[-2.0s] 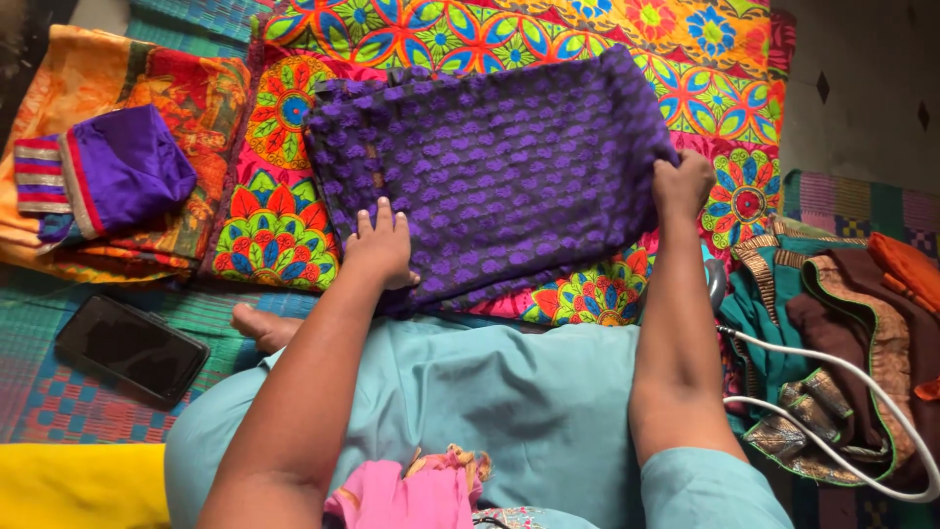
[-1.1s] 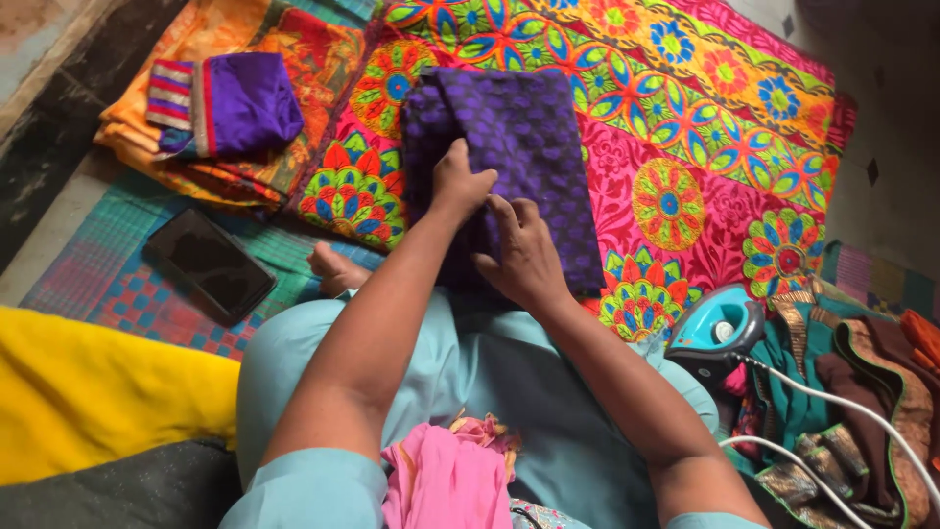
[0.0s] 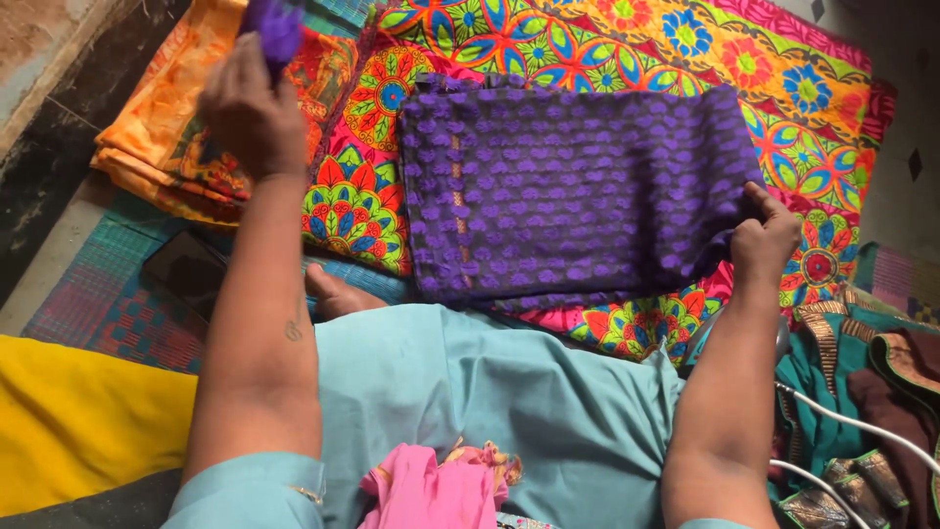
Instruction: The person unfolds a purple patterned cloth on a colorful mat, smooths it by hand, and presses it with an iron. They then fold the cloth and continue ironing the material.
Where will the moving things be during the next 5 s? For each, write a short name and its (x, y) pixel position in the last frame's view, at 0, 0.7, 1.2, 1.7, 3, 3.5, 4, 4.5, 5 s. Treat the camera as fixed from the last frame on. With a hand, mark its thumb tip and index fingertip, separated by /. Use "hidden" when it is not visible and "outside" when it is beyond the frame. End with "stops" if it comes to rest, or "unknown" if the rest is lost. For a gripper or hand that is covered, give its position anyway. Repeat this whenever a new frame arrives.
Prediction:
purple patterned cloth: (573, 194) (521, 182) (503, 177) (493, 167) (474, 194) stops
purple blouse with striped trim: (273, 29) (543, 209) hidden hidden hidden hidden hidden hidden hidden
teal electric iron: (702, 341) (702, 341) (702, 341) (731, 326) (497, 149) (483, 119) (536, 262) (471, 183) (418, 124)
left hand: (281, 80)/(256, 42) (488, 231)/(514, 203) (454, 200)/(416, 186) (434, 177)/(421, 175) (429, 213)/(394, 162) (427, 227)/(394, 171) (424, 237)/(387, 165) (427, 236)/(393, 167) (428, 228)/(404, 182)
right hand: (755, 225)/(752, 183) (656, 195)/(641, 148) (647, 202)/(647, 175) (757, 273)/(768, 280) (528, 136)/(554, 127) (512, 112)/(524, 92) (563, 252)/(567, 220) (507, 173)/(538, 147) (455, 121)/(477, 87)

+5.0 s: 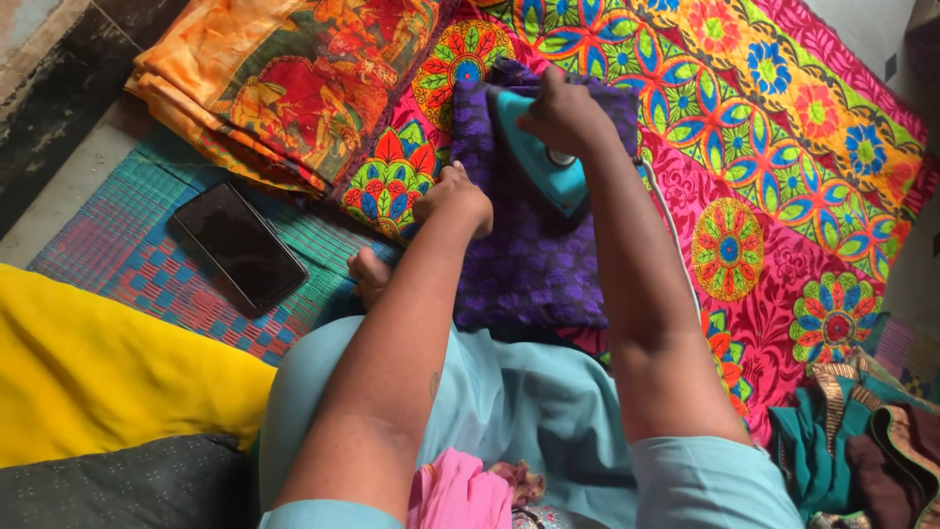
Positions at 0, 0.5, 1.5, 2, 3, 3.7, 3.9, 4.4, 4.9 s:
teal electric iron: (540, 150) (595, 324) (571, 314) (591, 359) (509, 166) (550, 364) (613, 369) (666, 364) (593, 358)
left hand: (465, 230)/(445, 171) (460, 215)/(448, 165) (484, 356)/(469, 327) (446, 351)/(421, 342) (423, 273)/(423, 259) (448, 261)/(446, 242) (477, 283)/(452, 264) (471, 274)/(448, 283) (434, 262)/(428, 244)
right hand: (522, 120)/(555, 88) (564, 290)/(588, 252) (546, 251)/(589, 237) (563, 296)/(603, 277) (493, 132)/(525, 112) (523, 368)/(533, 331) (581, 364)/(601, 331) (640, 342)/(681, 326) (559, 348)/(588, 321)

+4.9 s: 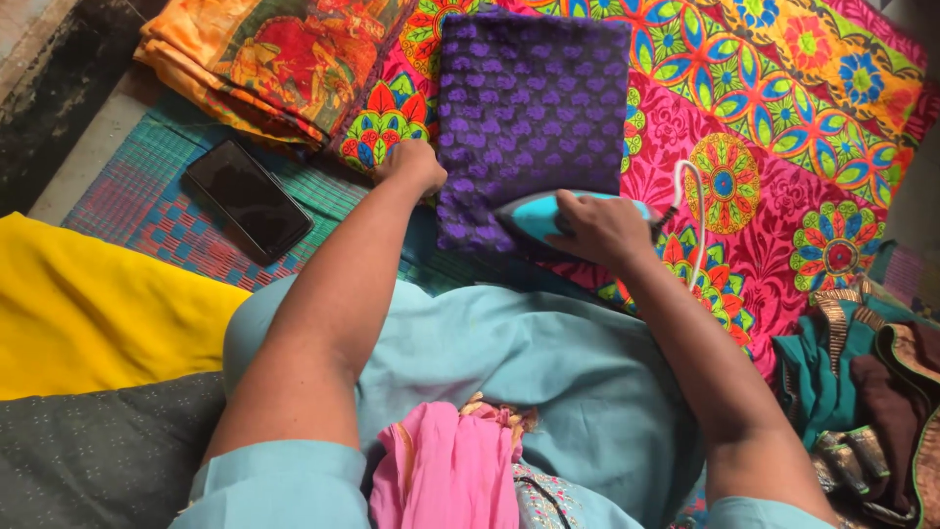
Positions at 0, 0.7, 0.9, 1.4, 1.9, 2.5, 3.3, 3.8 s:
teal electric iron: (570, 223) (538, 228) (599, 238) (538, 189) (507, 142) (614, 177) (506, 61) (628, 107)
left hand: (428, 181)/(423, 169) (469, 177)/(464, 129) (470, 230)/(469, 144) (458, 233)/(441, 141) (460, 231)/(434, 146) (456, 224)/(488, 152) (444, 219)/(479, 163) (441, 219)/(480, 164)
right hand: (546, 240)/(569, 211) (515, 252)/(528, 219) (579, 245)/(609, 223) (519, 193)/(542, 164) (489, 136)/(508, 108) (594, 163)/(628, 137) (488, 47)/(514, 12) (617, 72)/(660, 60)

